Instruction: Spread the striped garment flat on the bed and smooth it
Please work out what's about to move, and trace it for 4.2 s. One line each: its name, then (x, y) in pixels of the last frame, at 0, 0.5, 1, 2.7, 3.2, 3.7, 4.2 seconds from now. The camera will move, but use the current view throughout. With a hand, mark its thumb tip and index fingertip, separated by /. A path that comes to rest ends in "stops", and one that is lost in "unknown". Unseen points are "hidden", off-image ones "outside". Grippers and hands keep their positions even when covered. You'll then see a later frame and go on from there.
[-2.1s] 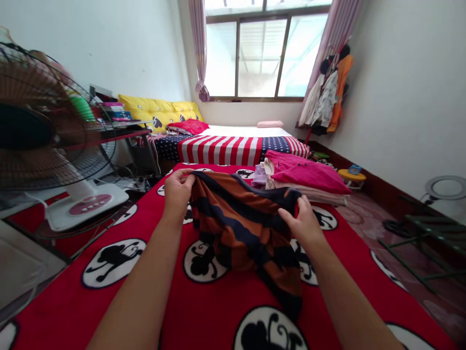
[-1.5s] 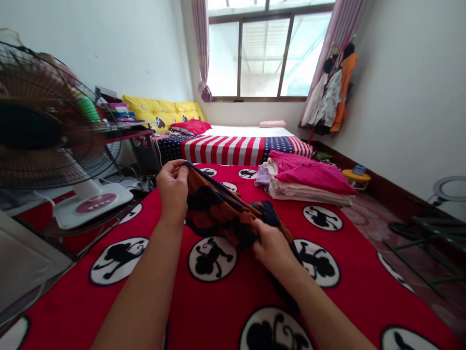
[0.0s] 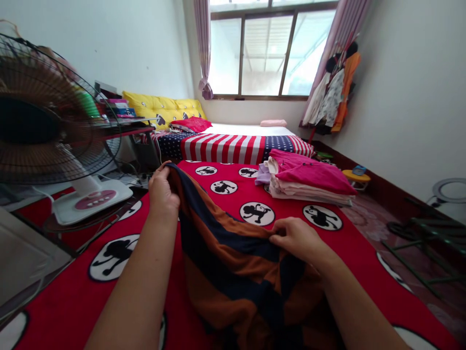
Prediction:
brown and navy striped shirt: (244, 272) (266, 253) (258, 238) (260, 235) (240, 264) (231, 280) (231, 265)
left hand: (171, 167)/(168, 162) (161, 156)/(161, 151) (207, 182)/(202, 170) (249, 234)/(246, 227) (132, 263)/(132, 232) (105, 314)/(104, 315) (266, 275)/(265, 239)
right hand: (274, 236)/(275, 236) (350, 183)/(352, 181) (292, 200)/(295, 188) (317, 247)/(315, 237) (377, 304)/(369, 284) unknown

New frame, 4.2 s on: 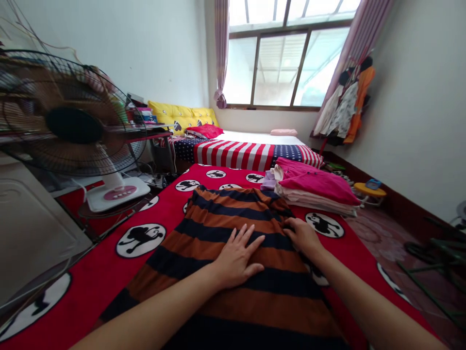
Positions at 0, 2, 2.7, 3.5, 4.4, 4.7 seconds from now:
brown and navy striped shirt: (233, 261) (241, 265) (242, 243) (242, 250) (240, 255) (234, 253)
left hand: (264, 268)/(266, 237) (185, 213)/(183, 209) (216, 181)/(214, 181) (245, 213)/(247, 203) (247, 217)/(248, 205) (238, 209)/(244, 204)
right hand: (288, 228)/(286, 221) (319, 281)/(318, 280) (273, 196)/(272, 195) (251, 214)/(254, 203) (258, 205)/(257, 198) (248, 211)/(249, 202)

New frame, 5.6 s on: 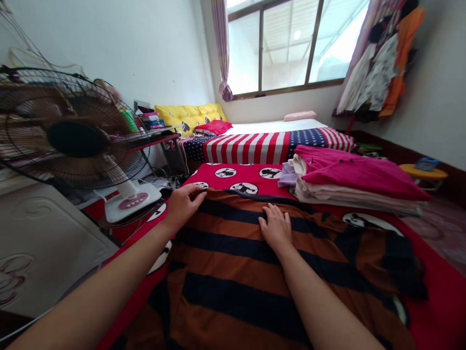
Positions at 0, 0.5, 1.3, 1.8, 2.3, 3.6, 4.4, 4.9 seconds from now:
brown and navy striped shirt: (244, 267) (258, 277) (258, 283) (257, 283) (250, 273) (249, 271) (250, 271) (262, 268)
left hand: (206, 194)/(206, 191) (212, 234)/(217, 225) (212, 301)/(215, 297) (211, 264)/(209, 265) (190, 200)/(191, 200) (220, 208)/(218, 207) (247, 195)/(245, 198) (256, 212)/(251, 199)
right hand: (262, 217)/(263, 208) (263, 218)/(263, 208) (264, 218)/(263, 208) (263, 218)/(262, 208) (261, 218)/(262, 208) (261, 217)/(262, 208) (261, 217)/(262, 207) (281, 204)/(279, 197)

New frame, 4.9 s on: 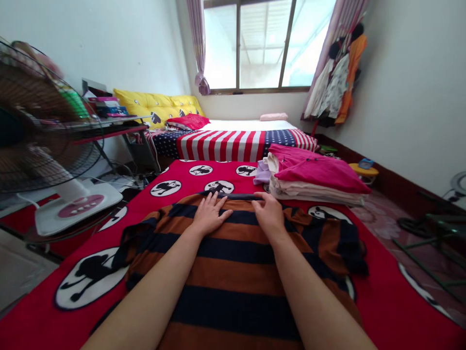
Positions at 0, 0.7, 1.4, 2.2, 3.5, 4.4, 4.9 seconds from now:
brown and navy striped shirt: (237, 267) (234, 269) (232, 271) (239, 270) (245, 268) (250, 269) (246, 267)
left hand: (232, 211)/(227, 197) (226, 211)/(225, 198) (230, 210)/(226, 198) (250, 226)/(256, 210) (250, 227)/(256, 220) (251, 228)/(256, 217) (208, 201)/(209, 198)
right hand: (256, 201)/(254, 195) (263, 221)/(265, 225) (255, 208)/(254, 206) (266, 196)/(266, 199) (281, 212)/(281, 213) (287, 201)/(285, 199) (263, 204)/(263, 201)

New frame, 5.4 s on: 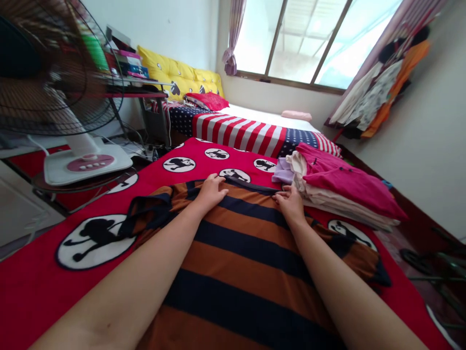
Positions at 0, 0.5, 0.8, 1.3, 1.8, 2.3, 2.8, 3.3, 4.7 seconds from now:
brown and navy striped shirt: (240, 258) (241, 265) (241, 265) (241, 265) (241, 265) (241, 265) (242, 275) (241, 285) (241, 284)
left hand: (226, 188)/(227, 179) (237, 197)/(234, 184) (237, 199)/(235, 186) (237, 202)/(236, 189) (216, 263)/(223, 232) (221, 285)/(232, 250) (279, 261)/(272, 232) (278, 260)/(272, 232) unknown
right hand: (276, 194)/(279, 187) (275, 224)/(278, 207) (295, 224)/(304, 210) (296, 220)/(309, 209) (309, 279)/(314, 248) (333, 276)/(325, 259) (369, 259)/(371, 269) (354, 271)/(348, 267) (325, 259)/(324, 252)

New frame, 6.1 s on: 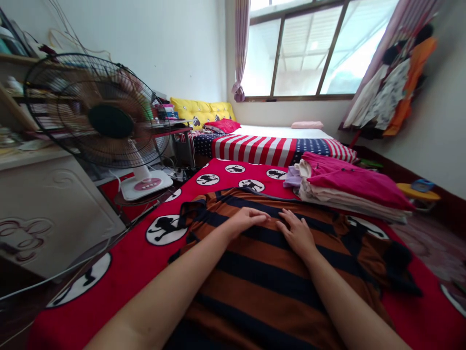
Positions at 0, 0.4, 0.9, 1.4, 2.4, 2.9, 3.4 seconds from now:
left hand: (268, 216)/(272, 217) (205, 204)/(197, 199) (193, 189)/(194, 185) (225, 195)/(225, 194) (247, 189)/(244, 185) (247, 189)/(246, 182) (268, 220)/(261, 203)
right hand: (279, 221)/(277, 214) (279, 222)/(277, 214) (279, 222)/(277, 214) (279, 222)/(278, 214) (279, 222)/(278, 214) (279, 222)/(277, 214) (284, 217)/(288, 208)

